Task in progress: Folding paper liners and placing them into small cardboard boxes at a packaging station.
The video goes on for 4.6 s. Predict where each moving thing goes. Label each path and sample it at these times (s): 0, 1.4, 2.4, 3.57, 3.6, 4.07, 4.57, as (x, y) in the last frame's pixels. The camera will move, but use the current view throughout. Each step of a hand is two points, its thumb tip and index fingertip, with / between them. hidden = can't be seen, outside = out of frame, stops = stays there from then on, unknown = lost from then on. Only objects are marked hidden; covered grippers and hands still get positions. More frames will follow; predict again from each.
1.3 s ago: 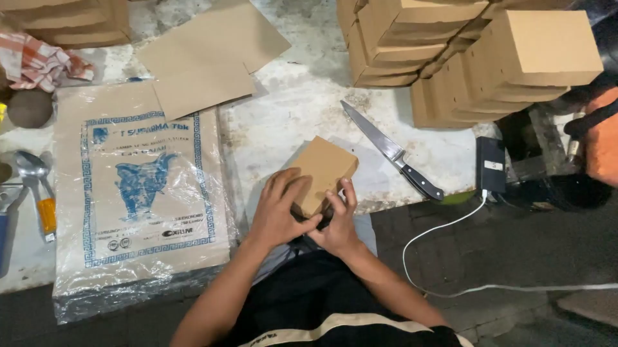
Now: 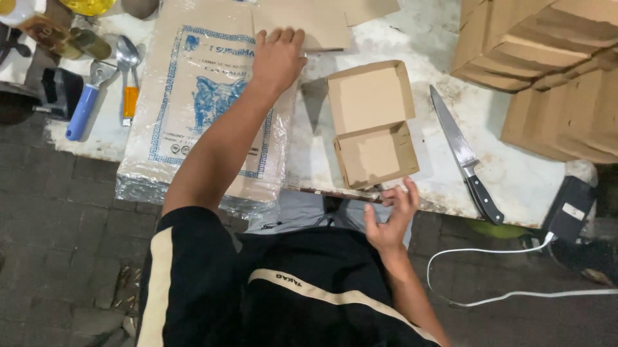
small brown cardboard box: (374, 130) (374, 130) (371, 123) (383, 147) (382, 147) (385, 144) (374, 140)
small brown paper liner: (307, 27) (383, 146) (368, 150) hidden hidden hidden hidden
left hand: (304, 61)/(298, 37) (367, 187)/(366, 183) (353, 198)/(349, 177) (336, 172)/(362, 162) (334, 176)/(361, 163) (359, 186)/(363, 159) (348, 162)/(333, 131)
right hand: (372, 205)/(396, 187) (437, 137)/(433, 134) (393, 156)/(404, 159) (394, 176)/(446, 159) (394, 176)/(447, 159) (405, 177)/(426, 156) (400, 173)/(413, 153)

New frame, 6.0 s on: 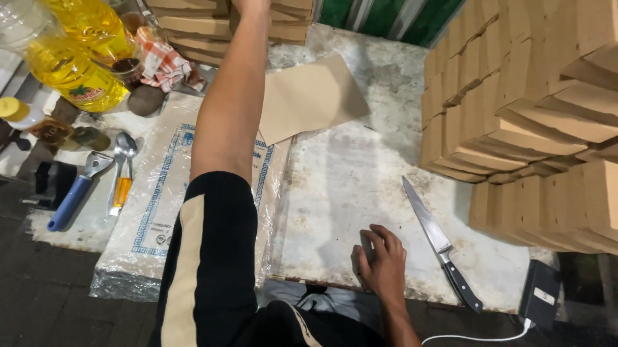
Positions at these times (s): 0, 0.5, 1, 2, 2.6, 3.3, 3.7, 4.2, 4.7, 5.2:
large brown paper sheet: (307, 98) (307, 98) (307, 98) (335, 175) (361, 238) (355, 234) (355, 234) (358, 229) (361, 225) (361, 224)
right hand: (359, 248)/(362, 234) (358, 246)/(361, 233) (360, 247)/(363, 233) (383, 251)/(392, 233) (389, 248)/(402, 229) (380, 268)/(394, 253) (385, 267)/(400, 250) (394, 273)/(396, 272) (391, 269)/(397, 272) (389, 270)/(397, 263)

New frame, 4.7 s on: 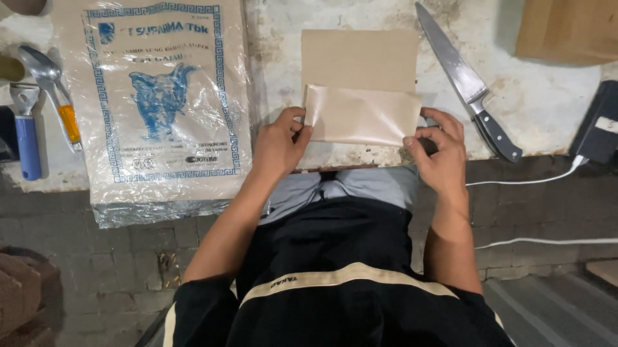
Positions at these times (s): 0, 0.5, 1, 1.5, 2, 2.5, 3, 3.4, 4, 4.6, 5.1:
left hand: (309, 126)/(303, 113) (307, 134)/(311, 112) (327, 136)/(321, 110) (327, 135)/(314, 106) (324, 135)/(319, 99) (320, 132)/(321, 94) (320, 132)/(315, 90) (320, 131)/(317, 90) (319, 132)/(317, 89) (317, 143)/(317, 87) (324, 145)/(318, 87)
right hand: (406, 135)/(415, 137) (405, 137)/(415, 126) (407, 135)/(423, 110) (330, 140)/(337, 108) (330, 139)/(337, 104) (331, 139)/(340, 103) (332, 138)/(339, 103) (332, 138)/(340, 100) (334, 139)/(343, 100) (348, 140)/(369, 94) (421, 141)/(444, 109)

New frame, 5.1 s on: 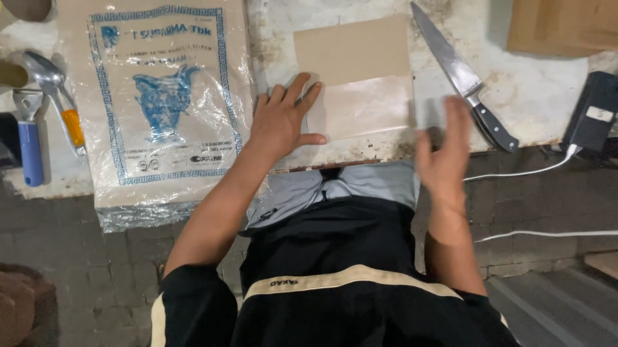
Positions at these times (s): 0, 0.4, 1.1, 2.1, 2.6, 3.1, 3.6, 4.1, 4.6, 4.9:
large brown paper sheet: (354, 79) (350, 93) (355, 120) (363, 103) (361, 102) (365, 103) (366, 102) (351, 102) (358, 104) (333, 91)
left hand: (325, 141)/(318, 85) (331, 173)/(330, 129) (325, 171)/(327, 162) (314, 127)/(312, 126) (314, 113)/(308, 95) (318, 113)/(346, 90) (321, 113)/(340, 92) (327, 135)/(334, 98) (325, 138)/(328, 95) (344, 153)/(314, 115)
right hand: (420, 133)/(441, 100) (384, 151)/(400, 114) (404, 147)/(398, 136) (410, 130)/(419, 126) (408, 122)/(414, 119) (409, 125)/(405, 119) (384, 120)/(396, 102) (341, 131)/(337, 95) (418, 126)/(415, 97) (443, 143)/(463, 116)

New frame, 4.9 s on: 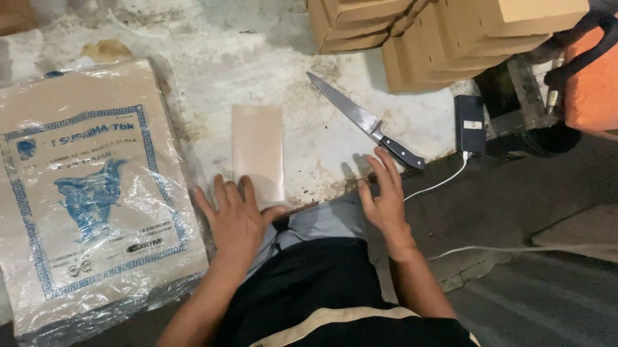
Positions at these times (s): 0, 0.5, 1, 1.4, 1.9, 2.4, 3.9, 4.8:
large brown paper sheet: (258, 154) (251, 151) (256, 161) (259, 170) (250, 156) (250, 143) (272, 156) (285, 158)
black-handled kitchen knife: (369, 123) (368, 125) (351, 192) (335, 199) (339, 204) (353, 233) (317, 203) (322, 205)
left hand: (282, 206)/(246, 178) (273, 211)/(273, 194) (270, 230)/(273, 205) (273, 229)/(268, 217) (265, 197)/(264, 199) (271, 178)/(268, 178) (311, 168)/(286, 136) (318, 184)/(300, 146)
right hand: (363, 177)/(369, 153) (383, 153)/(386, 136) (368, 222)/(363, 209) (355, 232)/(349, 218) (360, 234)/(359, 221) (370, 259)/(371, 247) (320, 239)/(314, 227) (322, 240)/(323, 240)

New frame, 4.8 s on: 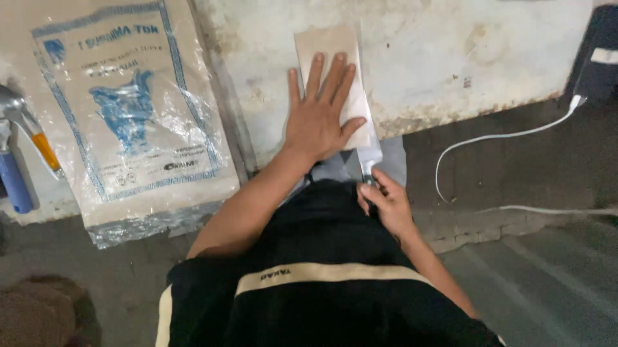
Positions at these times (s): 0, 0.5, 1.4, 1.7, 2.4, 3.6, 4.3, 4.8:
large brown paper sheet: (332, 87) (341, 97) (341, 112) (342, 109) (328, 30) (327, 88) stops
black-handled kitchen knife: (368, 149) (370, 156) (396, 134) (434, 114) (461, 128) (383, 170) (367, 154) (373, 155)
left hand: (367, 123)/(352, 72) (374, 109)/(361, 58) (372, 117)/(361, 62) (352, 85)/(345, 31) (274, 31)/(285, 21) (303, 83)/(324, 93) (365, 136)/(370, 100) (361, 139)/(371, 102)
right hand: (362, 187)/(363, 187) (359, 186)/(354, 176) (373, 174)/(373, 163) (408, 172)/(431, 148) (423, 169)/(435, 148) (392, 214)/(394, 190) (365, 195)/(370, 176) (367, 190)/(368, 177)

